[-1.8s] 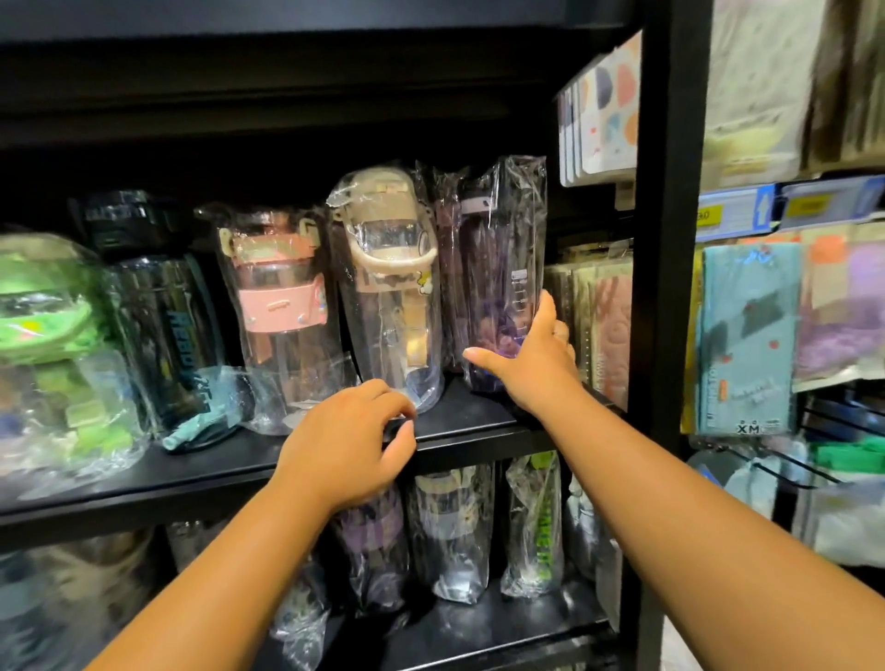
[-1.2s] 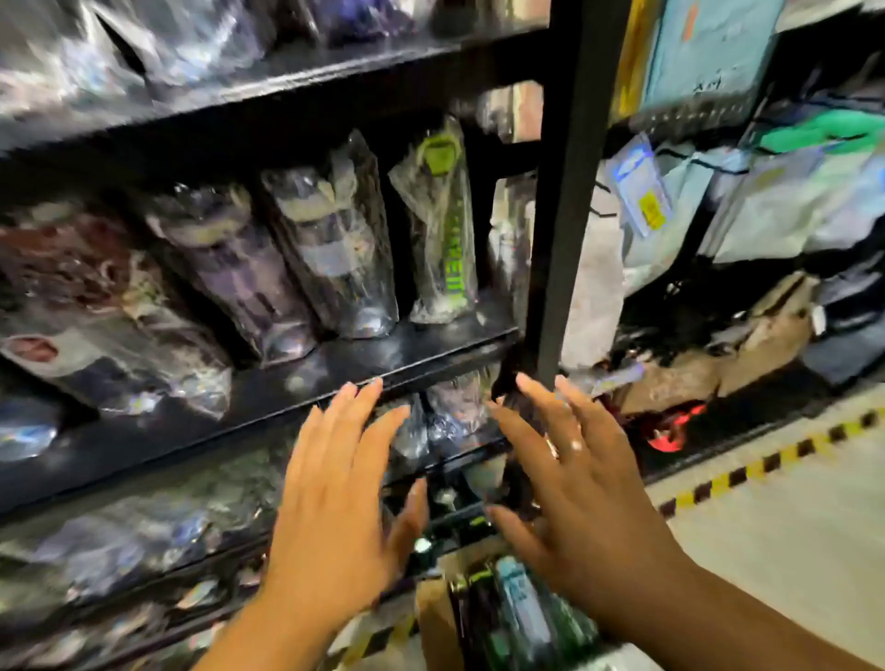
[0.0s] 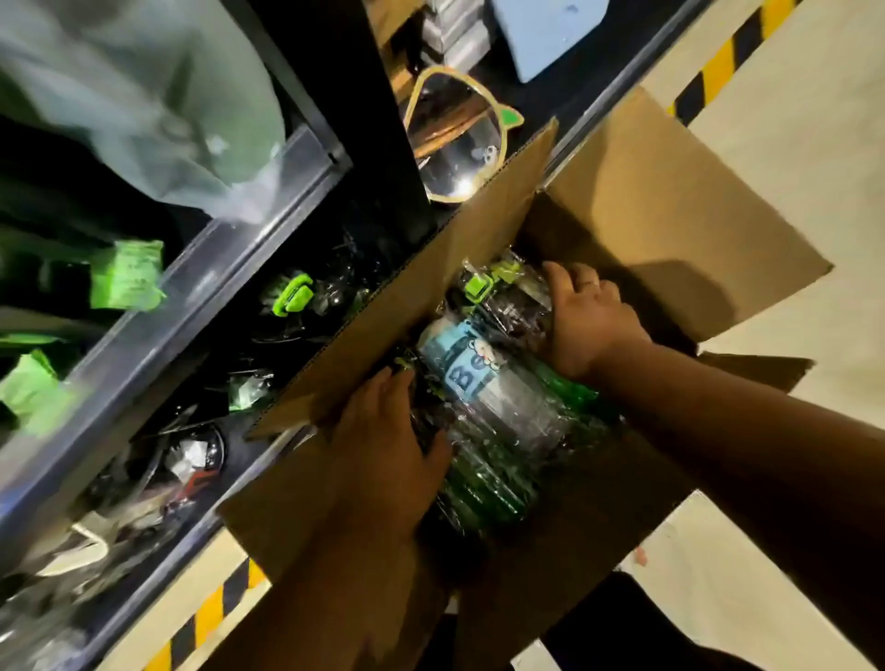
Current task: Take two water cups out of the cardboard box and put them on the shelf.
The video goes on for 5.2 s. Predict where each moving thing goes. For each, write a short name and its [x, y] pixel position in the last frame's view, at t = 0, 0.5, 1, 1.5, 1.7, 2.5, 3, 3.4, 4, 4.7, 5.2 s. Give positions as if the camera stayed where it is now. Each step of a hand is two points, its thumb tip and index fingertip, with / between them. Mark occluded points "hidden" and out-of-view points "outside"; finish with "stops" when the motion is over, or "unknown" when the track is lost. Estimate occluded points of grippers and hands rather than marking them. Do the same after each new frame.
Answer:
blue-lidded Be bottle: [491, 383] [491, 383] [496, 380] [487, 392] [496, 407] hidden hidden hidden hidden hidden hidden
green gradient bottle: [470, 463] [470, 463] [461, 453] [404, 505] [403, 511] hidden hidden hidden hidden hidden hidden
left hand: [444, 433]/[404, 375] [445, 406]/[420, 362] [483, 394]/[418, 381] [418, 442]/[376, 431] [404, 447]/[369, 438] unknown
right hand: [521, 337]/[550, 256] [499, 364]/[542, 309] [496, 339]/[478, 401] [471, 427]/[509, 373] [462, 439]/[482, 406] unknown

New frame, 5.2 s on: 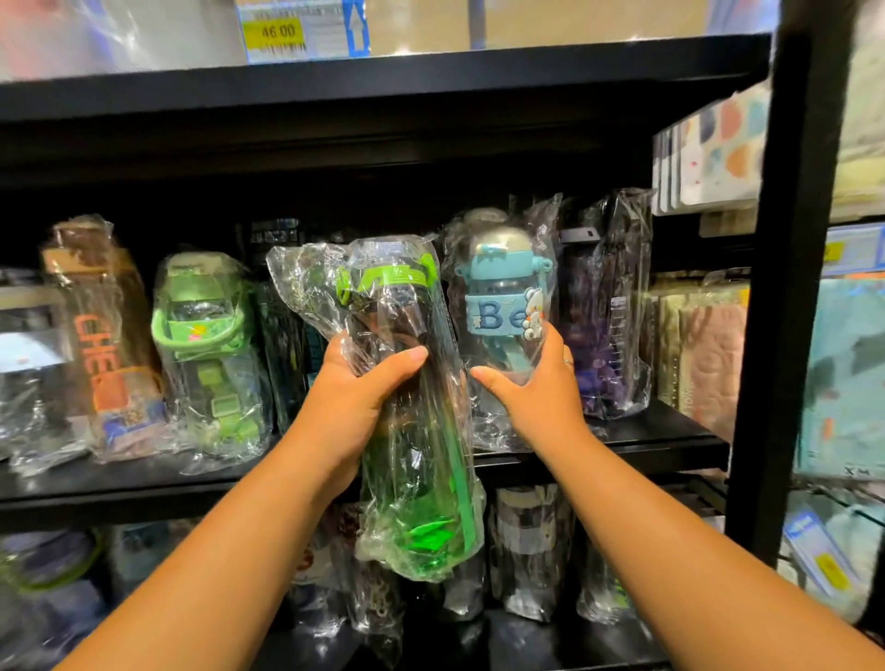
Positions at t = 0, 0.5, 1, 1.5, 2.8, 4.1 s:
green gradient bottle: [411, 408] [393, 409] [380, 401] [397, 330] [399, 330] [379, 377]
left hand: [435, 357]/[389, 327] [425, 359]/[369, 326] [405, 352]/[359, 324] [407, 316]/[381, 273] [357, 432]/[360, 419] [408, 625]/[398, 554]
right hand: [473, 368]/[534, 313] [462, 361]/[524, 316] [468, 353]/[512, 321] [372, 421]/[434, 328] [387, 415]/[433, 346] [448, 657]/[478, 587]

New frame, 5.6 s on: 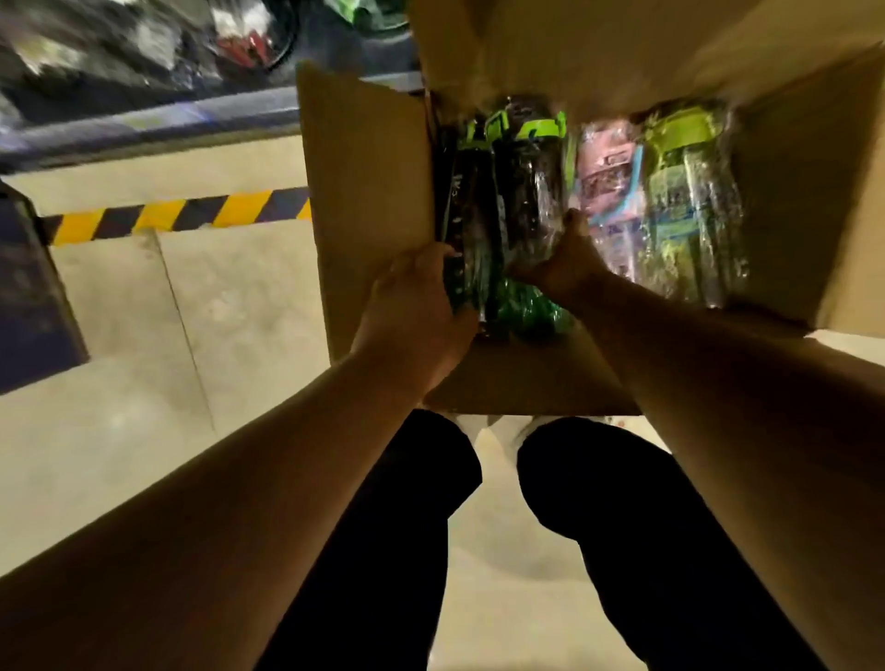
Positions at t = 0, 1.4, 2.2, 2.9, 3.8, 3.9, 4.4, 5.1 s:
green gradient bottle with strap: [530, 221] [461, 245] hidden hidden hidden hidden hidden hidden
green Sports bottle: [467, 221] [362, 249] hidden hidden hidden hidden hidden hidden
left hand: [469, 298]/[449, 243] [376, 245]/[358, 229] unknown
right hand: [505, 265]/[564, 213] [432, 258]/[455, 270] unknown

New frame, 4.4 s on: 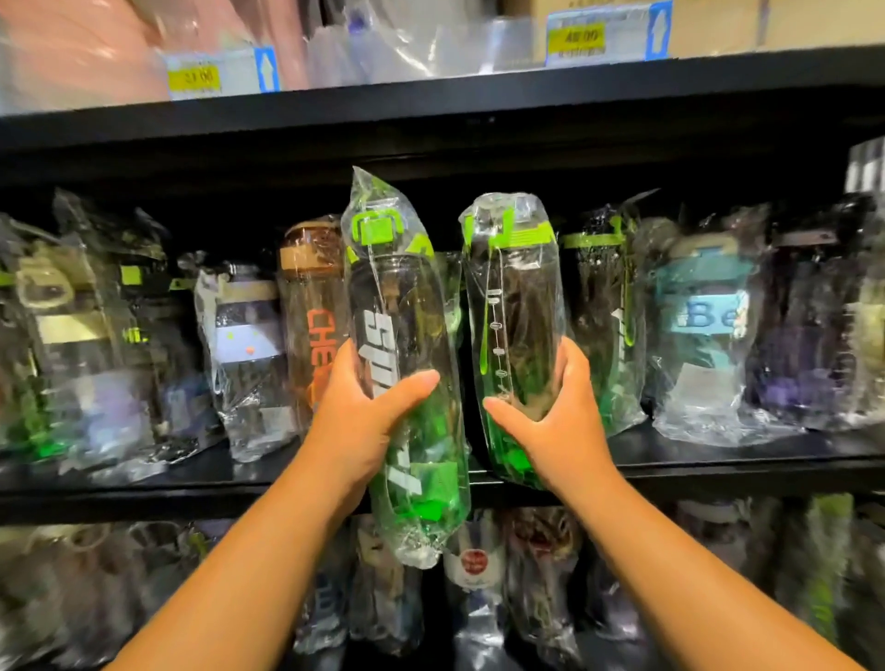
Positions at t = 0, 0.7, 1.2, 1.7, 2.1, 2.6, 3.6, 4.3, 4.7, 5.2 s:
green gradient bottle with strap: [519, 339] [509, 337] [507, 335] [499, 333] [498, 324] stops
green Sports bottle: [404, 374] [385, 376] [386, 373] [388, 380] [385, 368] [412, 330] [399, 335] stops
left hand: [449, 371]/[388, 316] [412, 383]/[397, 338] [413, 383]/[395, 330] [413, 388]/[392, 333] [416, 379]/[394, 329] [402, 353]/[384, 300] [365, 445]/[366, 421] [356, 423]/[319, 380] [355, 425]/[323, 383] [349, 425]/[328, 387]
right hand: [485, 401]/[557, 331] [493, 405]/[547, 350] [482, 394]/[529, 350] [468, 388]/[531, 346] [454, 392]/[501, 348] [394, 441]/[454, 339] [374, 426]/[448, 347] [383, 430]/[439, 346] [384, 429]/[439, 341] [390, 419]/[441, 347]

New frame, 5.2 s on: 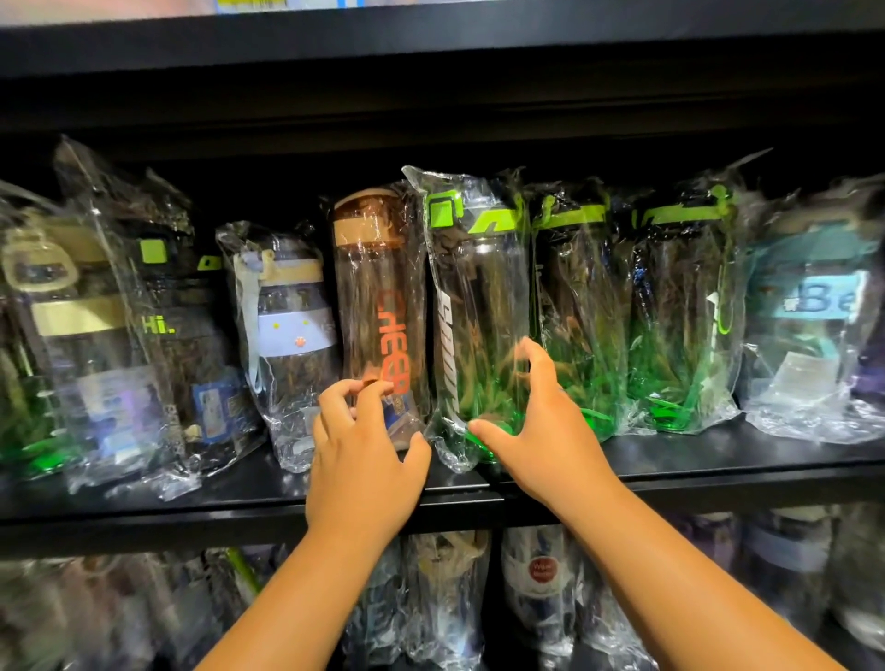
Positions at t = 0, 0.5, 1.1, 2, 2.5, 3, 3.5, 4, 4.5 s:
orange lettered bottle: [379, 315] [382, 314] [384, 310] [366, 281] stops
left hand: [420, 428]/[390, 384] [410, 393]/[334, 344] [409, 396]/[337, 343] [428, 462]/[395, 407] outside outside outside outside outside
right hand: [470, 421]/[523, 336] [468, 422]/[527, 335] [465, 419]/[521, 335] [492, 465]/[531, 393] outside outside outside outside outside

